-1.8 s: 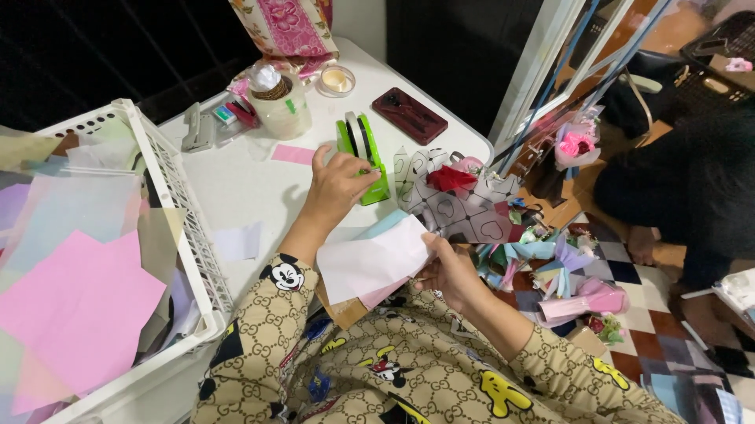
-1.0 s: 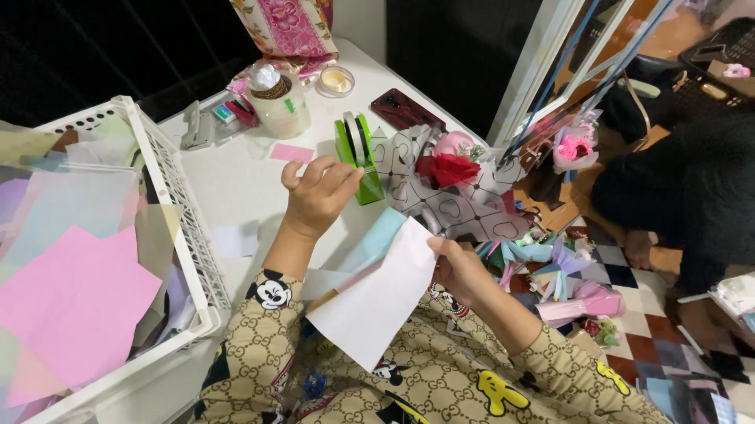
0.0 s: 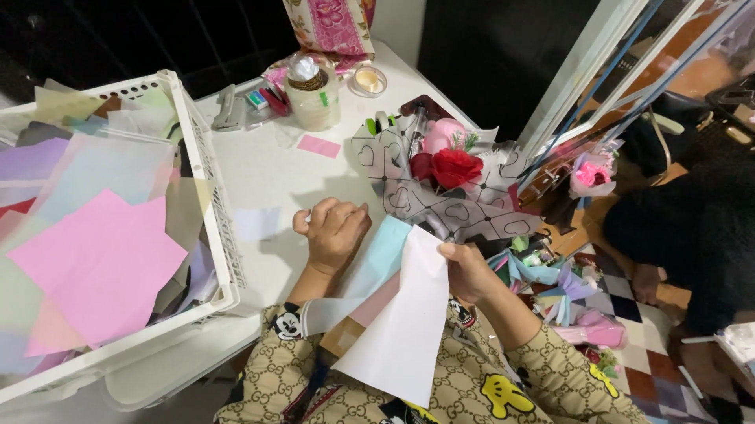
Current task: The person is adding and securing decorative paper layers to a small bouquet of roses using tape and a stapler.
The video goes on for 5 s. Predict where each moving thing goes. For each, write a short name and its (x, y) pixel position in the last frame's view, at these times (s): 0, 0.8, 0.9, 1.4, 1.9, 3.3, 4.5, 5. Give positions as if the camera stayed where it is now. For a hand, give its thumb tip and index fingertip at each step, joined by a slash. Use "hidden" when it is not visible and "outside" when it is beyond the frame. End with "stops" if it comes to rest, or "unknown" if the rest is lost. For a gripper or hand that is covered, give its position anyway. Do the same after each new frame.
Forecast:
rose bouquet wrapped in paper: (434, 203) (420, 194) (421, 193) (413, 166) (393, 150) (371, 165) (278, 120) (295, 126)
left hand: (361, 205)/(362, 216) (372, 210)/(366, 213) (377, 202)/(374, 206) (358, 238)/(319, 162) (390, 204)/(347, 169) (391, 197)/(360, 174) (324, 142)/(276, 125) (331, 155)/(282, 126)
right hand: (435, 246)/(420, 259) (437, 251)/(408, 244) (436, 249)/(411, 235) (434, 214)/(431, 174) (409, 199)/(414, 161) (383, 192)/(388, 131) (394, 250)/(404, 207) (483, 227)/(430, 219)

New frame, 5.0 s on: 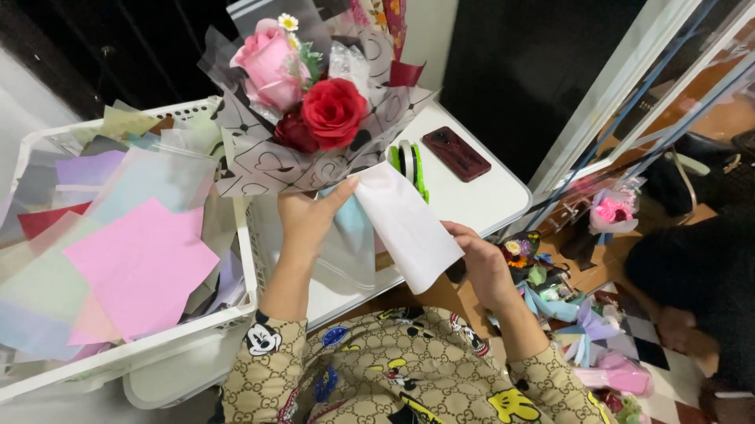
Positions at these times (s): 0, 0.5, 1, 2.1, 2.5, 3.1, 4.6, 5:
rose bouquet wrapped in paper: (330, 153) (401, 178) (435, 141) (332, 95) (332, 98) (339, 96) (333, 90) (333, 90)
long pale blue translucent sheet: (147, 194) (147, 194) (147, 194) (147, 194) (147, 194) (147, 194) (110, 161) outside
left hand: (361, 181)/(318, 153) (413, 210)/(386, 183) (421, 187)/(373, 121) (332, 250)/(337, 241) (330, 253)/(335, 245) (343, 179)/(315, 167) (79, 140)/(93, 152) outside
right hand: (502, 256)/(450, 246) (464, 227)/(443, 213) (452, 183)/(459, 138) (359, 132)/(358, 93) (360, 134)/(363, 93) (346, 142)/(361, 99) (325, 256)/(314, 246) (327, 252)/(319, 245)

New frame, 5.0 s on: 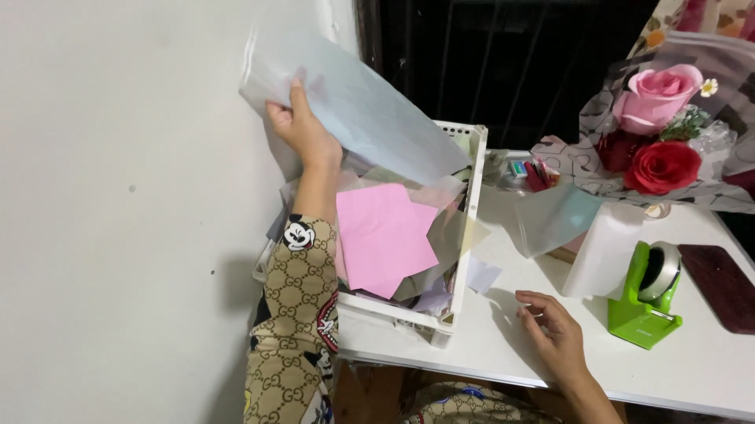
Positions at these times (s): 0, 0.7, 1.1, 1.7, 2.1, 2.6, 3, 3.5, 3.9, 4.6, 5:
long pale blue translucent sheet: (354, 106) (405, 145) (458, 190) (504, 273) (506, 295) (500, 260) (423, 201) (431, 215) stops
pink paper sheet: (382, 239) (382, 239) (382, 239) (382, 239) (377, 208) (341, 103) (327, 92) (377, 122) (520, 241) (632, 363) (615, 346)
left hand: (296, 79)/(292, 85) (346, 105)/(332, 110) (417, 125)/(413, 105) (391, 196)/(380, 156) (368, 178)/(358, 147) (308, 104)/(313, 123) (297, 109)/(297, 102) (351, 106)/(351, 100) (492, 212)/(510, 203) (623, 397)/(566, 281) (602, 359)/(602, 330)
right hand: (522, 312)/(517, 301) (518, 305)/(515, 292) (526, 239)/(564, 193) (529, 279)/(529, 262) (535, 292)/(528, 279) (537, 263)/(530, 248) (440, 182)/(438, 173) (446, 175)/(483, 148) (499, 241)/(509, 181) (613, 342)/(614, 331) (621, 336)/(659, 297)

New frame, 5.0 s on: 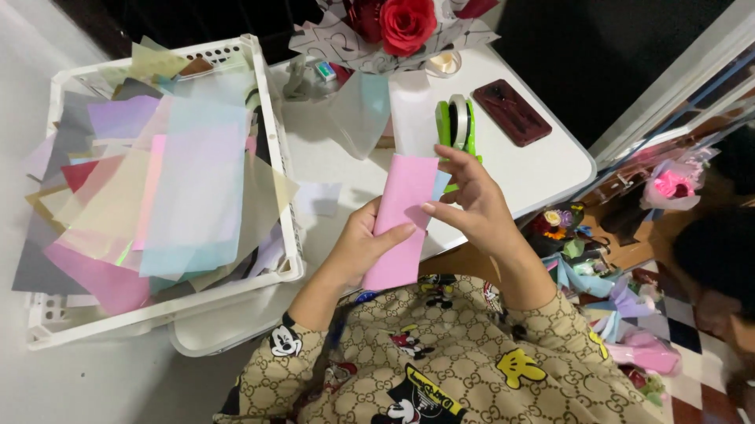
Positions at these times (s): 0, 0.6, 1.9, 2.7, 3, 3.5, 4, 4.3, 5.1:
pink paper sheet: (401, 221) (424, 233) (414, 229) (374, 151) (374, 159) (418, 243) (464, 202) (476, 190) (445, 159)
left hand: (415, 229)/(411, 203) (412, 213)/(417, 191) (394, 181)/(388, 169) (322, 142)/(314, 128) (347, 155)/(327, 134) (395, 176)/(378, 143) (413, 156)/(387, 127) (422, 149)/(415, 119) (401, 111)/(391, 102)
right hand: (423, 201)/(439, 151) (452, 197)/(446, 173) (423, 189)/(439, 174) (373, 106)/(379, 81) (384, 114)/(390, 89) (408, 180)/(411, 147) (435, 156)/(429, 124) (437, 147)/(426, 112) (428, 111)/(424, 84)

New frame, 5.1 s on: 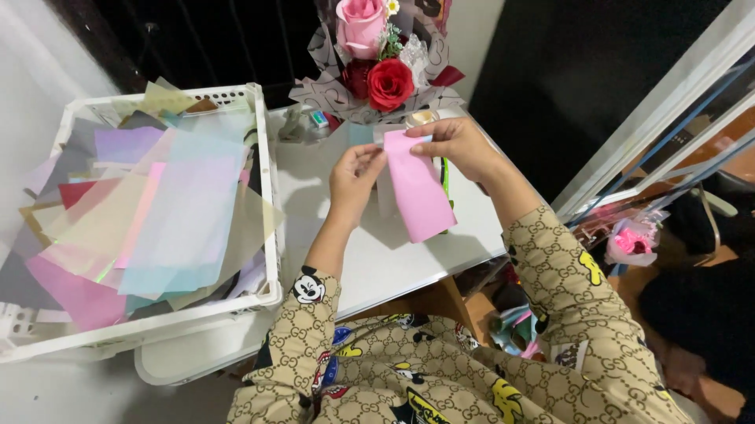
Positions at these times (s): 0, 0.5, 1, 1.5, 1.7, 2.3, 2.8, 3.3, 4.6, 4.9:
rose bouquet wrapped in paper: (375, 94) (375, 94) (375, 94) (375, 94) (375, 94) (375, 94) (375, 94) (375, 94) (376, 78) (381, 77)
pink paper sheet: (418, 186) (417, 180) (427, 184) (424, 181) (421, 182) (424, 180) (421, 181) (420, 185) (411, 160) (431, 172)
left hand: (386, 153)/(378, 146) (398, 158)/(389, 131) (404, 158)/(397, 150) (398, 150)/(395, 144) (396, 147)/(392, 143) (390, 156)/(387, 148) (391, 154)/(389, 147) (392, 152)/(387, 146) (383, 120)/(346, 104) (388, 124)/(339, 106)
right hand: (409, 153)/(406, 132) (411, 153)/(408, 132) (412, 149)/(407, 139) (412, 146)/(410, 141) (410, 143)/(408, 136) (408, 156)/(405, 143) (412, 152)/(407, 129) (413, 153)/(412, 144) (404, 126)/(404, 126) (415, 131)/(416, 129)

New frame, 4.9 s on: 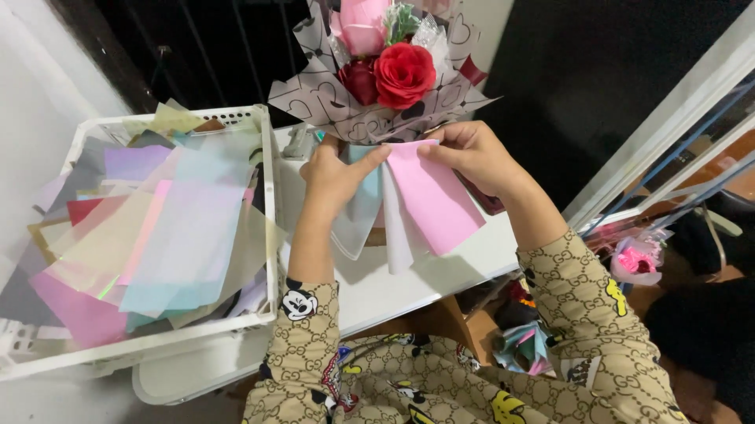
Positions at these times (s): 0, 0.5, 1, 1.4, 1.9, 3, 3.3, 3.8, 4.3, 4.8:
rose bouquet wrapped in paper: (383, 106) (395, 160) (389, 165) (386, 163) (390, 177) (460, 208) (461, 210) (464, 213) (622, 245) (573, 252)
pink paper sheet: (432, 196) (455, 251) (461, 256) (456, 255) (465, 243) (469, 309) (474, 311) (468, 305) (559, 331) (523, 331)
green tape dispenser: (435, 217) (435, 217) (435, 217) (435, 217) (435, 217) (435, 217) (435, 217) (435, 217) (435, 217) (445, 185)
left hand: (390, 148)/(342, 129) (413, 219)/(361, 194) (413, 227)/(363, 216) (404, 228)/(364, 220) (417, 217)/(363, 212) (450, 250)/(395, 235) (452, 264)/(394, 231) (456, 253)/(404, 218) (427, 249)/(395, 206) (452, 221)/(429, 183)
right hand: (416, 156)/(417, 154) (440, 209)/(442, 206) (439, 211)/(446, 193) (451, 214)/(465, 184) (426, 245)/(439, 205) (483, 260)/(523, 261) (443, 252)/(457, 219) (461, 258)/(470, 238) (587, 278)/(583, 292) (548, 279)/(541, 293)

